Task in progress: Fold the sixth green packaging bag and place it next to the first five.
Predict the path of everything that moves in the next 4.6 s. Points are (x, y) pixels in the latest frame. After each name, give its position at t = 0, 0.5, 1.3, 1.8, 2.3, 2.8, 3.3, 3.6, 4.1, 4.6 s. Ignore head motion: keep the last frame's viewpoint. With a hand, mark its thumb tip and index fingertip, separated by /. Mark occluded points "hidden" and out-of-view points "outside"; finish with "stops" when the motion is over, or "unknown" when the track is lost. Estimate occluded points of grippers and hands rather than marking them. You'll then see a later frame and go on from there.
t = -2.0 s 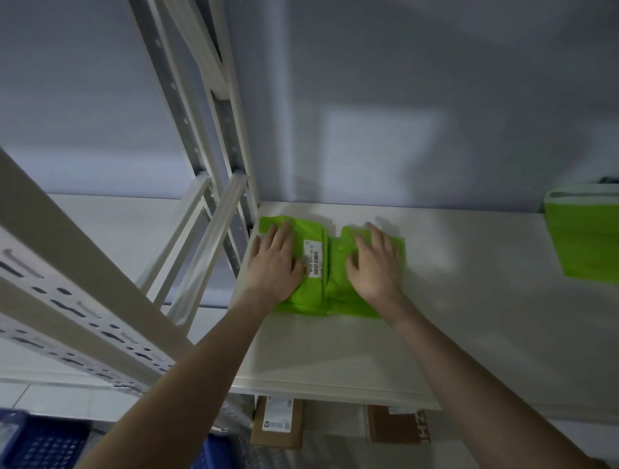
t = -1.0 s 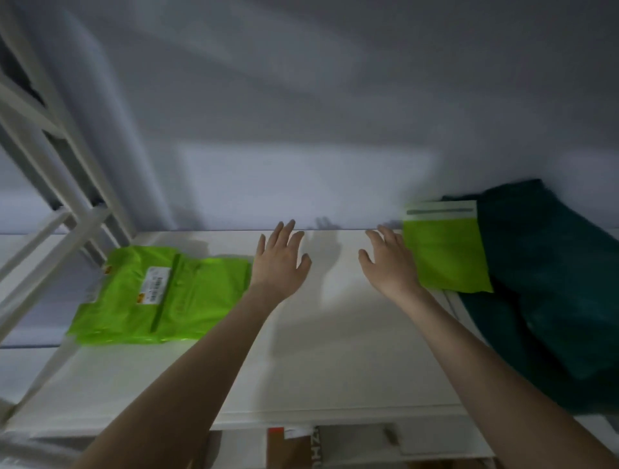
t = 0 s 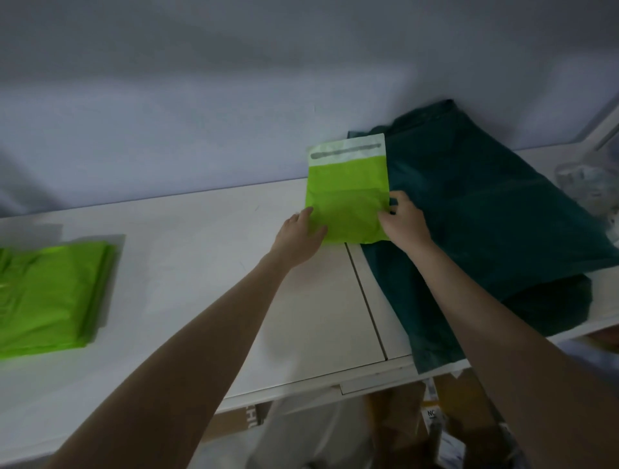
light green packaging bag: (348, 191) (322, 224) (228, 233) (233, 251) (240, 270) (253, 297) (250, 292) (251, 297) (257, 300) (257, 294)
left hand: (324, 225)/(309, 206) (287, 202)/(280, 211) (163, 221)/(158, 208) (168, 245)/(165, 226) (179, 260)/(176, 233) (204, 296)/(210, 269) (225, 305)/(215, 276) (204, 293)/(192, 265) (228, 270)/(225, 241) (228, 268)/(200, 238)
right hand: (380, 211)/(382, 199) (360, 228)/(373, 188) (257, 218)/(263, 240) (258, 227)/(264, 252) (253, 250)/(252, 229) (258, 276)/(265, 252) (237, 305)/(251, 271) (240, 294)/(259, 256) (232, 275)/(238, 242) (244, 264)/(262, 234)

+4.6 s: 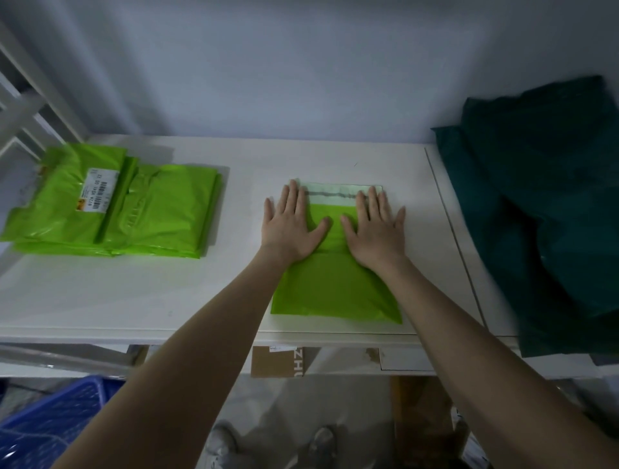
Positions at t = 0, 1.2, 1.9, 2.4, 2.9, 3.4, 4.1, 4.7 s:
light green packaging bag: (335, 251) (330, 233) (328, 243) (329, 245) (327, 244) (330, 245) (329, 245) (340, 234)
left hand: (328, 216)/(302, 183) (290, 212)/(290, 214) (273, 183)/(303, 203) (277, 206)/(269, 199) (289, 207)/(285, 212) (288, 211)/(277, 215) (284, 219)/(283, 207) (293, 217)/(295, 203)
right hand: (343, 215)/(361, 191) (377, 225)/(388, 213) (384, 202)/(372, 213) (377, 234)/(371, 224) (363, 232)/(373, 217) (364, 236)/(378, 220) (366, 248)/(366, 221) (374, 215)/(374, 205)

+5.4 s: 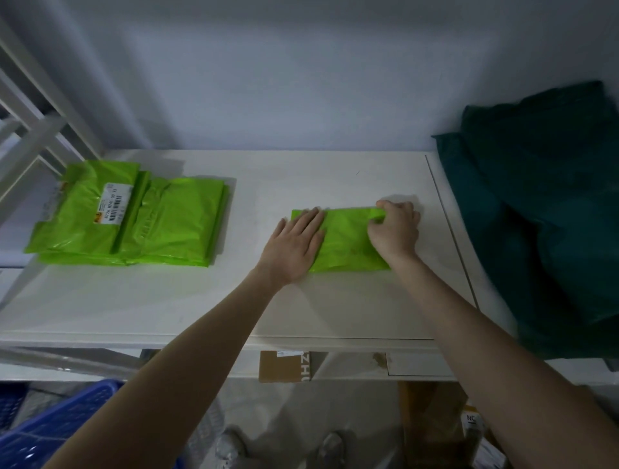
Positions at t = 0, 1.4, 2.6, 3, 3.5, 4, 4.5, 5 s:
light green packaging bag: (345, 240) (348, 215) (364, 212) (365, 211) (367, 211) (367, 210) (370, 222) (369, 223)
left hand: (321, 234)/(321, 211) (298, 242)/(312, 225) (326, 249)/(326, 222) (335, 245)/(339, 216) (344, 244)/(345, 216) (343, 244)/(344, 217) (349, 245)/(340, 246) (363, 218)/(361, 192)
right hand: (378, 223)/(377, 204) (337, 241)/(334, 227) (334, 246)/(338, 229) (345, 248)/(348, 234) (361, 246)/(366, 238) (380, 254)/(389, 240) (400, 245)/(409, 264) (370, 220)/(375, 196)

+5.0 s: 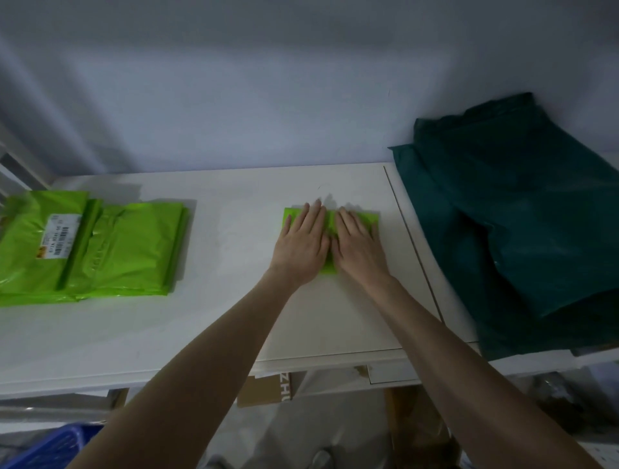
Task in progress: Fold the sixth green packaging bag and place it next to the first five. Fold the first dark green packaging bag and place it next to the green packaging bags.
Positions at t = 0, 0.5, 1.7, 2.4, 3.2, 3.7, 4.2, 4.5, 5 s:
light green packaging bag: (331, 237) (330, 242) (280, 264) (125, 228) (124, 248) (144, 248) stops
dark green packaging bag: (522, 201) (522, 201) (522, 201) (522, 201) (522, 201) (522, 201) (522, 201) (522, 201) (513, 210)
left hand: (325, 232)/(322, 206) (327, 239)/(325, 219) (261, 246)/(231, 212) (91, 207)/(83, 182) (98, 230)/(116, 214) (134, 201)/(134, 163) (356, 190)/(353, 147) (490, 216)/(482, 170) (548, 258)/(531, 208)
right hand: (333, 233)/(336, 210) (332, 237)/(335, 218) (280, 255)/(294, 243) (143, 233)/(165, 191) (127, 254)/(139, 224) (188, 222)/(206, 184) (440, 203)/(457, 169) (590, 237)/(614, 208) outside

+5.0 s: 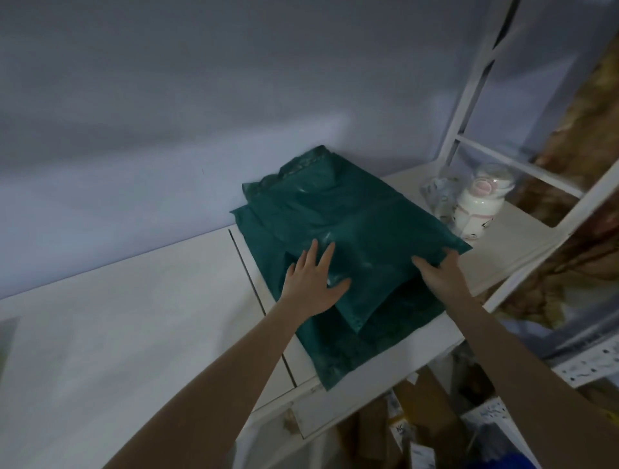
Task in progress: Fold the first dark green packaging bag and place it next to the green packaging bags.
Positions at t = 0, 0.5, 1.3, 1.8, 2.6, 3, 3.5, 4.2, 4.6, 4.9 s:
dark green packaging bag: (353, 232) (343, 237) (283, 233) (191, 228) (141, 210) (132, 239) (103, 264) (97, 326) (114, 316) (132, 311)
left hand: (350, 278)/(331, 240) (303, 239)/(281, 255) (228, 218)/(246, 206) (23, 187)/(74, 185) outside outside outside unknown
right hand: (411, 255)/(439, 249) (375, 271)/(389, 234) (360, 210)/(366, 205) (232, 204)/(232, 221) (166, 122)/(160, 141) (151, 94)/(140, 123) (112, 122)/(112, 183) (88, 115)/(104, 192) (157, 163)/(197, 225) (169, 169)/(190, 196)

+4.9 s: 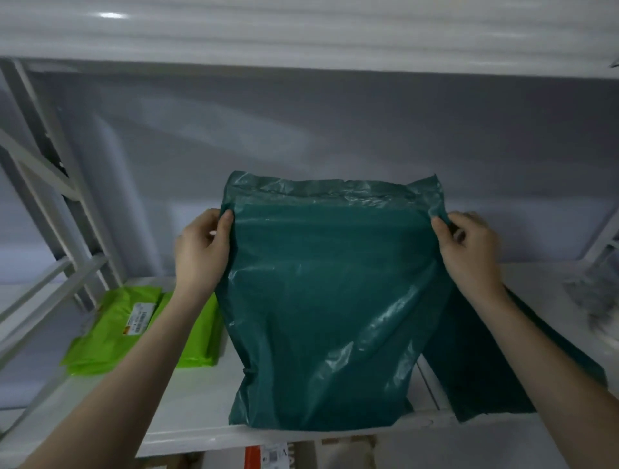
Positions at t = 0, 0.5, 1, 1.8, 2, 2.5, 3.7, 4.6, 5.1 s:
dark green packaging bag: (331, 302) (324, 275) (316, 287) (320, 315) (318, 319) (318, 334) (315, 329) (316, 311) (316, 303)
left hand: (227, 210)/(234, 220) (249, 189)/(256, 194) (296, 282)/(298, 281) (250, 322)/(240, 334) (258, 344)/(249, 364) (250, 352)/(249, 339) (265, 294)/(251, 292) (258, 283)/(256, 274) (249, 302)/(253, 288)
right hand: (435, 218)/(435, 235) (405, 200)/(400, 211) (335, 288)/(338, 274) (383, 325)/(383, 338) (373, 337)/(383, 361) (385, 365)/(381, 356) (362, 297)/(375, 296) (366, 286)/(370, 284) (394, 272)/(373, 280)

